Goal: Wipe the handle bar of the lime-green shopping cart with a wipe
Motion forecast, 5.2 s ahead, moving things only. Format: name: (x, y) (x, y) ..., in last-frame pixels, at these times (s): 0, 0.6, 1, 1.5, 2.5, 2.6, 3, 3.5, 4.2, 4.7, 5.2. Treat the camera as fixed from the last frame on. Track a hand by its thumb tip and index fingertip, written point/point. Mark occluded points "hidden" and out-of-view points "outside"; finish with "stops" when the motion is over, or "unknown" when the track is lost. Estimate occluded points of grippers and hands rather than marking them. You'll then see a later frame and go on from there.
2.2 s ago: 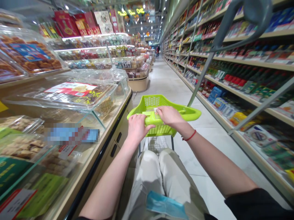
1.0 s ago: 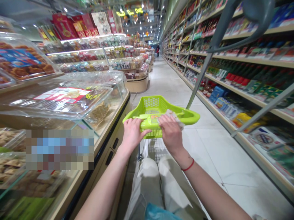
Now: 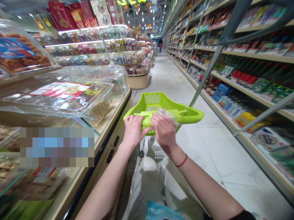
white wipe: (166, 115) (173, 114) (156, 116) (153, 116) (156, 114) (155, 112) (148, 111) (165, 110) (164, 110) (157, 113) (183, 113)
right hand: (155, 124)/(150, 119) (175, 123)/(164, 118) (159, 124)/(150, 122) (156, 124)/(148, 123) (154, 121)/(148, 122) (153, 117)/(149, 118) (148, 111)/(151, 113) (165, 109)/(165, 112) (164, 109)/(165, 112) (150, 121)/(146, 116) (178, 120)/(172, 113)

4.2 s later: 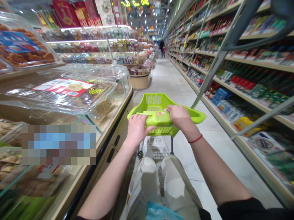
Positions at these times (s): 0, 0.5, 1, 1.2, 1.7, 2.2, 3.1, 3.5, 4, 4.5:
white wipe: (167, 111) (161, 114) (186, 114) (161, 115) (188, 117) (159, 116) (163, 116) (188, 118) (188, 117) (159, 114)
right hand: (168, 109)/(167, 113) (154, 121)/(149, 115) (181, 120)/(176, 114) (160, 126)/(153, 120) (187, 127)/(178, 118) (157, 129)/(149, 125) (167, 129)/(155, 126) (188, 129)/(179, 123) (189, 128)/(181, 122) (164, 125)/(152, 121)

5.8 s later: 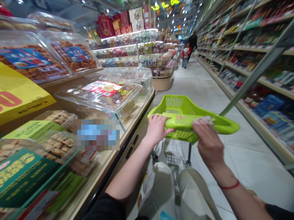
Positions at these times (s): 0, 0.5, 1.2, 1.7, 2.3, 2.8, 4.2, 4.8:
white wipe: (205, 122) (213, 123) (184, 119) (205, 121) (186, 111) (183, 111) (239, 130) (230, 130)
right hand: (202, 134)/(192, 123) (211, 136)/(199, 126) (181, 131)/(172, 125) (205, 134)/(192, 126) (180, 117)/(174, 114) (176, 118)/(172, 116) (243, 129)/(236, 119) (228, 132)/(223, 122)

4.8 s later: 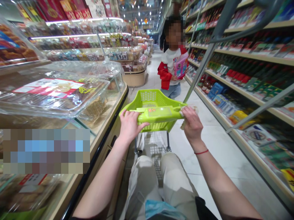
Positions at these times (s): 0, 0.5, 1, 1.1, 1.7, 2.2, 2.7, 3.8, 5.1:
white wipe: (187, 114) (162, 111) (165, 112) (166, 111) (130, 114) (138, 114) (126, 115) (141, 114) (150, 105)
lime-green shopping cart: (153, 112) (152, 113) (151, 113) (152, 112) (148, 114) (146, 115) (145, 115) (143, 115) (141, 115)
left hand: (147, 122)/(141, 116) (145, 122)/(141, 116) (135, 123)/(134, 113) (131, 123)/(131, 114) (122, 122)/(126, 114) (122, 123)/(127, 115) (119, 123)/(125, 113) (119, 123)/(121, 112) (138, 123)/(136, 116)
right hand: (187, 117)/(182, 109) (162, 122)/(152, 118) (169, 122)/(156, 120) (171, 122)/(158, 121) (132, 127)/(123, 126) (142, 126)/(131, 127) (133, 128)/(123, 128) (145, 123)/(135, 125) (138, 111)/(139, 111)

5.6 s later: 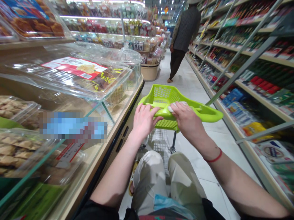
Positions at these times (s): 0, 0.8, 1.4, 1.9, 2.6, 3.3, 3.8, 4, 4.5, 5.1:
white wipe: (173, 108) (179, 103) (181, 102) (186, 109) (177, 101) (170, 102) (179, 108) (168, 105) (177, 103) (166, 102)
lime-green shopping cart: (166, 109) (171, 109) (173, 109) stops
right hand: (173, 113)/(168, 106) (182, 104)/(178, 103) (183, 102)/(179, 103) (189, 114)/(182, 108) (181, 103)/(176, 102) (173, 102)/(170, 105) (176, 118)/(169, 110) (171, 106)/(166, 106) (168, 112)/(163, 107) (169, 103)/(166, 105)

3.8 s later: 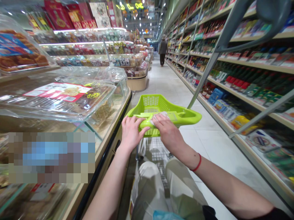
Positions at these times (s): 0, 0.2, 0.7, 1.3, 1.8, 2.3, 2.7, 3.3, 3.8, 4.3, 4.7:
white wipe: (159, 117) (151, 115) (157, 113) (148, 112) (173, 113) (156, 114) (168, 116) (155, 116) (189, 116) (150, 111) (148, 113)
right hand: (158, 126)/(151, 120) (153, 116)/(149, 116) (150, 122)/(146, 117) (151, 113)/(150, 115) (172, 112)/(170, 114) (151, 123)/(146, 120) (172, 128)/(162, 122) (154, 132)/(145, 129) (193, 129)/(181, 123) (146, 123)/(141, 118) (149, 111)/(150, 115)

